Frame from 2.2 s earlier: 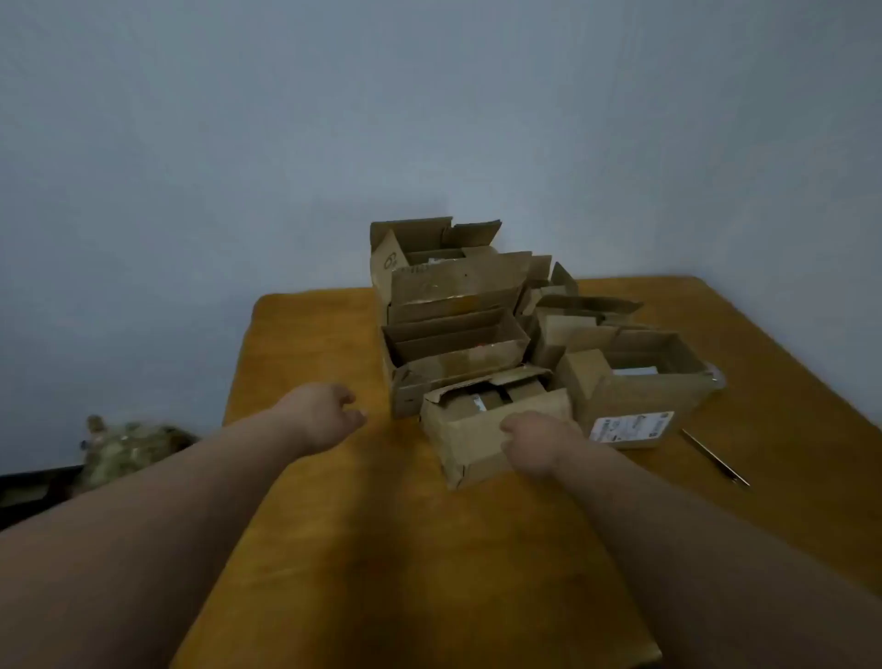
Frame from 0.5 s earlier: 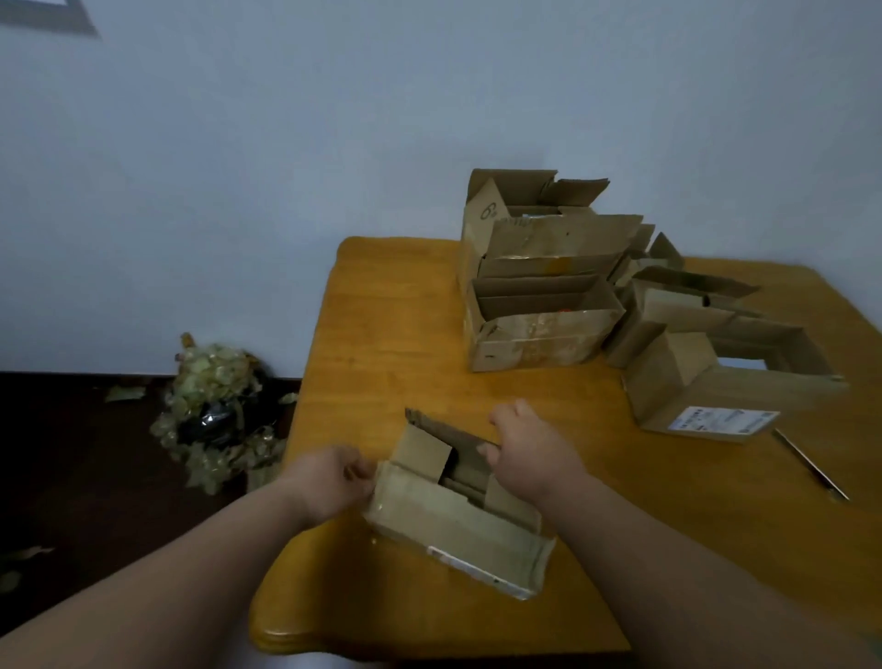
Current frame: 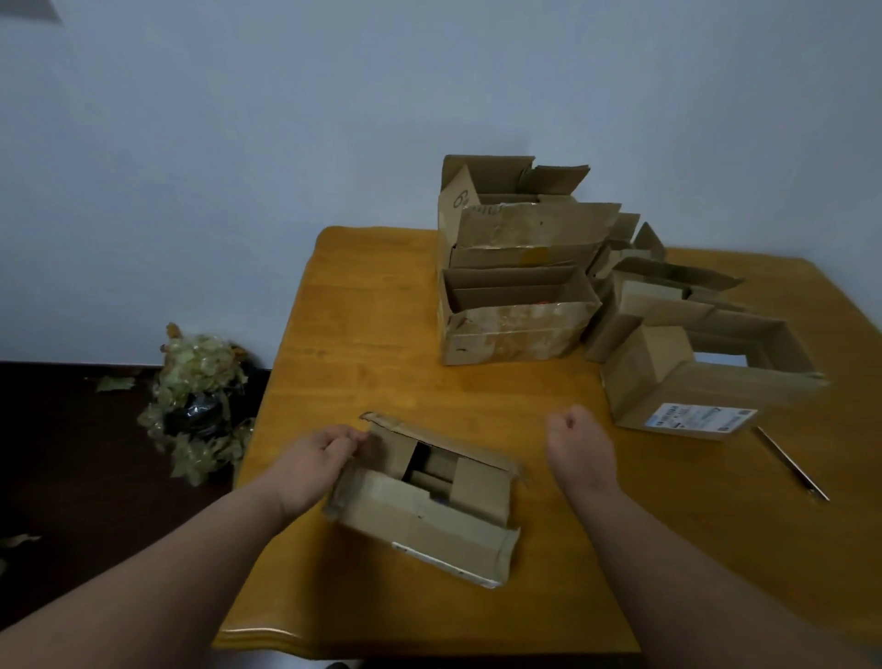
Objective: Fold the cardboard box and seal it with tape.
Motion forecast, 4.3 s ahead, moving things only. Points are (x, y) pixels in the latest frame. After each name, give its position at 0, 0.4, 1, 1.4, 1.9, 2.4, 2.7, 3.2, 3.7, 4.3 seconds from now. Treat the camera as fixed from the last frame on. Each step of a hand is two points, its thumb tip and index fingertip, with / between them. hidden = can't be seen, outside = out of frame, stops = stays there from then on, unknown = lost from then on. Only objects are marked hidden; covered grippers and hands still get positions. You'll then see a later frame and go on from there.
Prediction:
small cardboard box: (425, 499) (401, 485) (393, 484) (394, 484) (392, 485) (400, 486) (378, 486) (394, 478) stops
slim metal utility knife: (792, 463) (792, 463) (792, 463) (792, 463) (792, 463) (792, 463) (792, 463) (792, 463) (792, 463) (788, 497)
left hand: (353, 431)/(370, 438) (364, 468)/(351, 452) (335, 470)/(297, 416) (346, 492)/(331, 433) (372, 536)/(377, 452) (408, 498)/(396, 455) (487, 457)/(483, 413) (755, 457)/(746, 422) (835, 462)/(828, 455) (803, 452)/(784, 440)
right hand: (550, 415)/(548, 430) (482, 439)/(476, 452) (431, 475)/(470, 449) (423, 477)/(441, 443) (398, 509)/(390, 479) (408, 481)/(406, 453) (505, 458)/(502, 458) (801, 465)/(779, 460) (836, 439)/(821, 433) (804, 402)/(784, 391)

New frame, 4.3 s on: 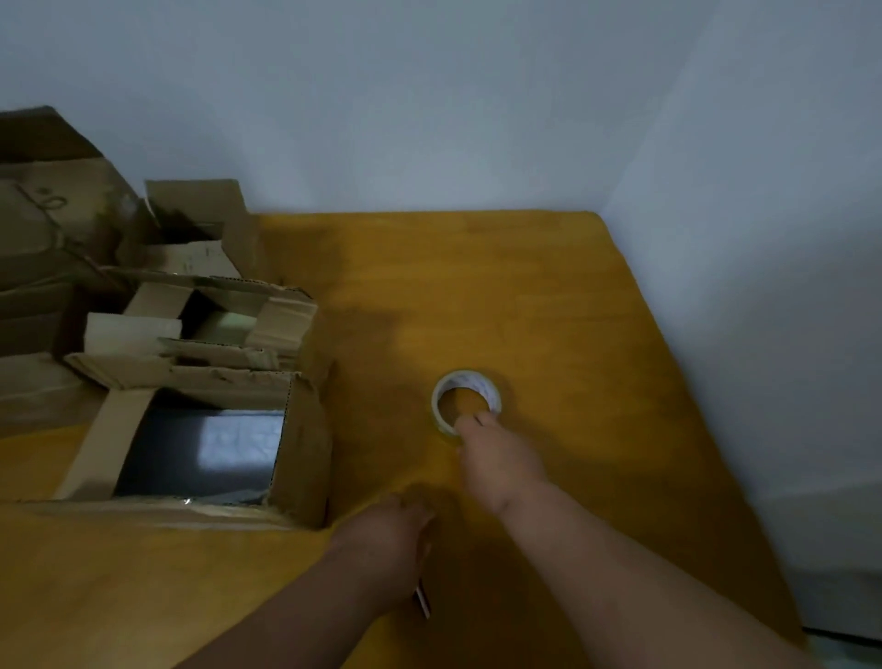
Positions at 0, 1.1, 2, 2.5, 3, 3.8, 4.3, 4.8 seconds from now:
roll of clear yellowish tape: (466, 403) (352, 663) outside outside outside outside outside outside
slim metal utility knife: (419, 593) (238, 614) outside outside outside outside outside outside
left hand: (430, 535)/(436, 505) outside outside outside outside outside outside outside
right hand: (469, 447)/(456, 428) outside outside outside outside outside outside outside

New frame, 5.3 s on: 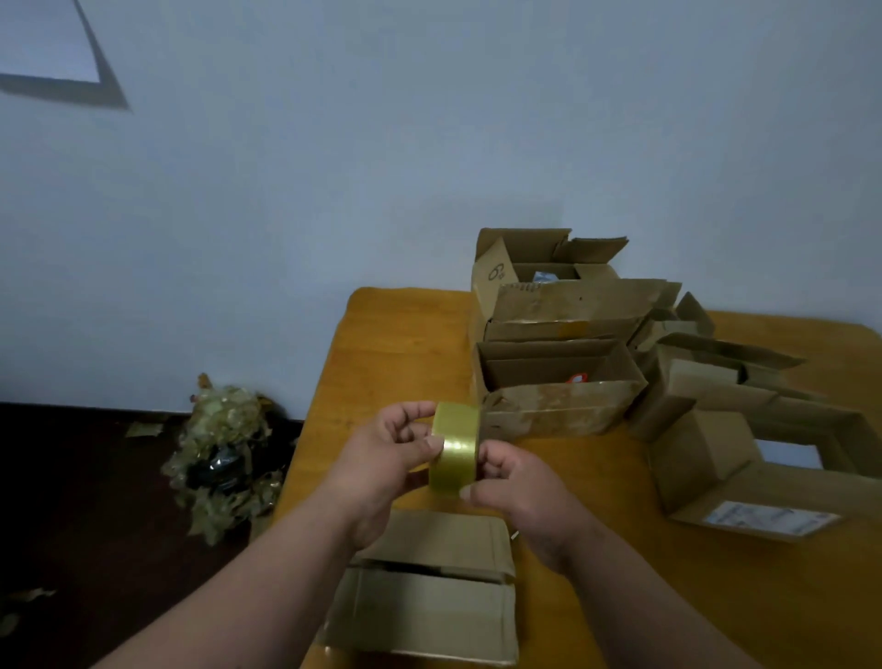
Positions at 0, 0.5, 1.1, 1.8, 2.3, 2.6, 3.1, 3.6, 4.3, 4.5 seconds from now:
roll of clear yellowish tape: (455, 447) (452, 425) (455, 429) (436, 456) (468, 526) (514, 523) (608, 541) (639, 520) (633, 509) (632, 503)
strip of clear tape: hidden hidden hidden hidden (397, 459) (432, 482) (514, 511) (533, 506) (522, 515) (516, 513)
left hand: (441, 438)/(442, 407) (438, 480)/(438, 462) (462, 449)/(465, 421) (401, 417)/(402, 425) (356, 438)/(357, 446) (394, 466)/(392, 462) (471, 475)/(475, 482) (488, 471)/(491, 479) (483, 478)/(486, 488) (478, 480)/(483, 489)
right hand: (459, 491)/(444, 463) (471, 436)/(453, 440) (461, 445)/(453, 460) (452, 443)/(424, 449) (466, 492)/(451, 472) (514, 485)/(520, 503) (575, 528)/(591, 543) (602, 525)/(607, 513) (571, 537)/(571, 536) (579, 530)/(573, 531)

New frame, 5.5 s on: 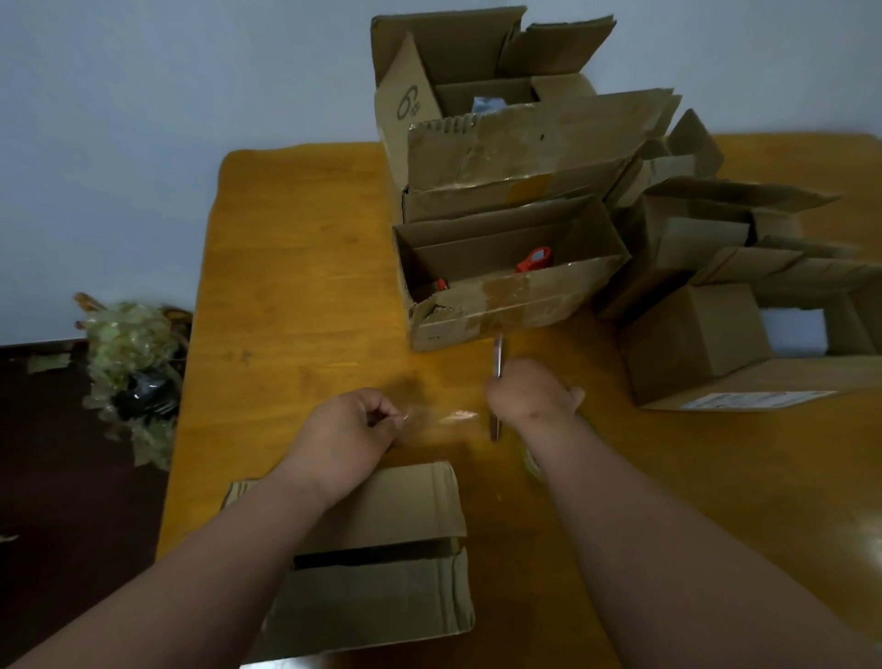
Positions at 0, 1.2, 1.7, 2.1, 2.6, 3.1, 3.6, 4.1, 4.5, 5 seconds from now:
roll of clear yellowish tape: (554, 450) (554, 450) (533, 464) (530, 461) (525, 457) (518, 451) (526, 445) (532, 424) (540, 418) (532, 416)
slim metal utility knife: (496, 388) (522, 389) (479, 450) (466, 445) (461, 449) (458, 459) (464, 461) (478, 452) (489, 426) (479, 415)
strip of clear tape: (444, 418) (427, 413) (417, 416) (414, 423) (401, 421) (399, 414) (402, 408) (407, 399) stops
left hand: (400, 415)/(403, 431) (388, 386)/(378, 402) (376, 390)/(375, 405) (373, 394)/(371, 409) (359, 383)/(361, 399) (356, 376)/(360, 395) (359, 375)/(361, 391) (359, 371)/(360, 380) (366, 380)/(368, 393) (363, 380)/(365, 395)
right hand: (497, 377)/(497, 390) (519, 398)/(514, 419) (488, 457)/(486, 484) (472, 445)/(467, 462) (467, 450)/(465, 469) (468, 472)/(468, 483) (474, 468)/(474, 478) (491, 452)/(499, 466) (505, 428)/(513, 447) (498, 425)/(494, 423)

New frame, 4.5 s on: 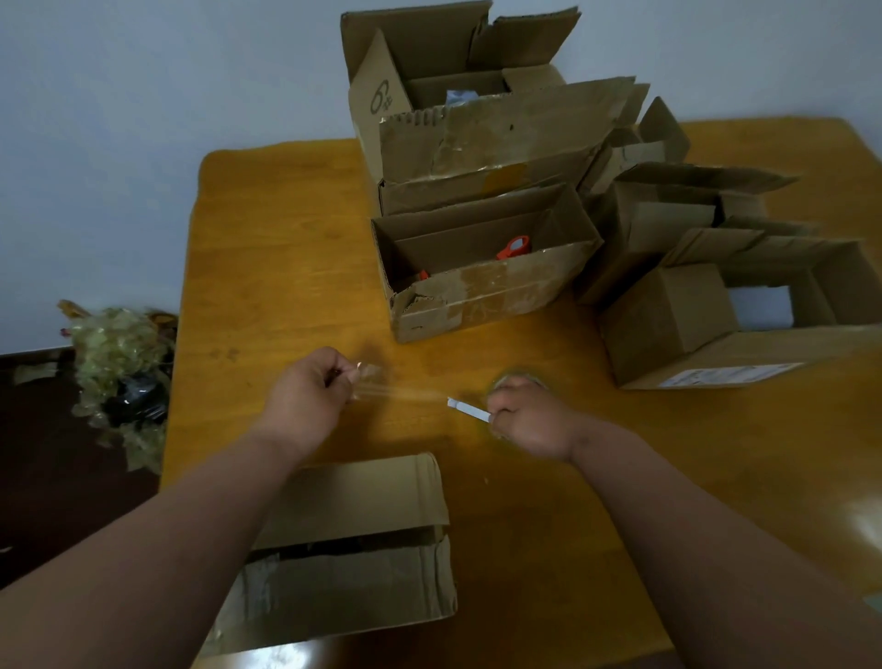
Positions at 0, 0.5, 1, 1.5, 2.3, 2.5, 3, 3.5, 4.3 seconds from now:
slim metal utility knife: (473, 411) (465, 401) (458, 419) (459, 436) (473, 418) (463, 410) (454, 410) (463, 437) hidden
strip of clear tape: (397, 389) (395, 386) (389, 392) (384, 386) (392, 390) (392, 386) (305, 352) (306, 355) (276, 458)
left hand: (351, 372)/(353, 383) (348, 371)/(350, 385) (338, 362)/(343, 376) (334, 357)/(343, 366) (344, 370)/(346, 382) (345, 364)/(346, 378) (287, 342)/(292, 358) (283, 335)/(288, 354) (221, 433)/(217, 460)
right hand: (489, 412)/(497, 430) (482, 411)/(478, 409) (465, 420)/(470, 433) (469, 434)/(476, 450) (488, 420)/(487, 431) (471, 417)/(472, 425) (465, 415)/(471, 426) (473, 432)/(481, 444) (371, 458)/(343, 437)

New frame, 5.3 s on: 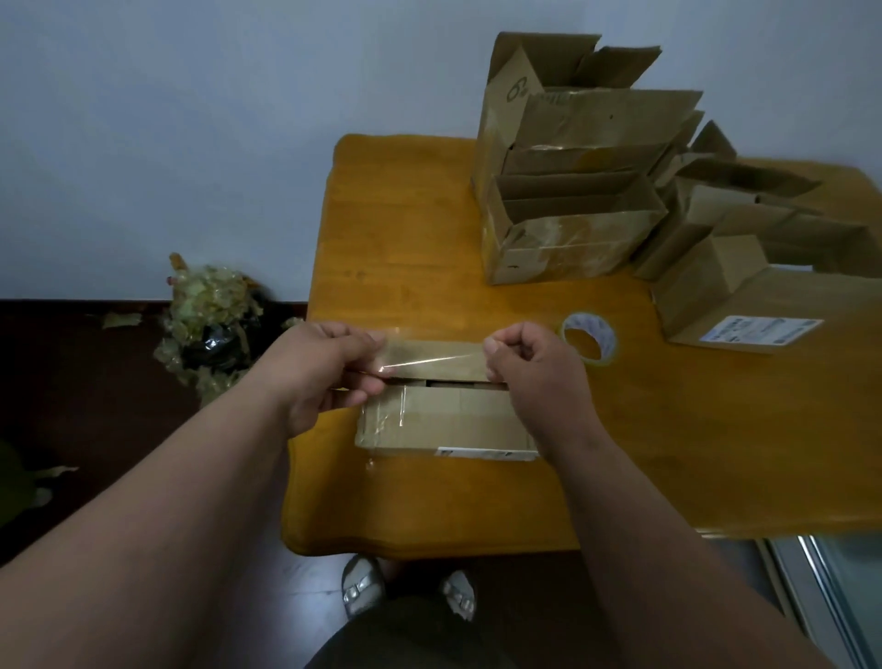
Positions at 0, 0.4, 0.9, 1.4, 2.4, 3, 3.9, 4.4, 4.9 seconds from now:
small cardboard box: (444, 400) (444, 400) (444, 400) (449, 401) (448, 397) (464, 407) (458, 412) (456, 402) (455, 404)
strip of clear tape: (433, 359) (477, 378) (470, 410) (480, 417) (487, 406) (486, 414) (472, 418) (464, 406) (464, 406)
left hand: (383, 342)/(386, 347) (414, 364)/(424, 367) (413, 365)/(435, 374) (465, 393)/(451, 401) (458, 394)/(448, 398) (475, 411)/(463, 414) (415, 423)/(441, 414) (446, 426)/(454, 365) (465, 440)/(443, 365)
right hand: (490, 339)/(485, 349) (522, 358)/(522, 366) (507, 409)/(507, 416) (499, 405)/(497, 412) (505, 406)/(531, 346) (484, 421)/(494, 412) (508, 422)/(493, 410) (474, 436)/(474, 376) (450, 453)/(465, 380)

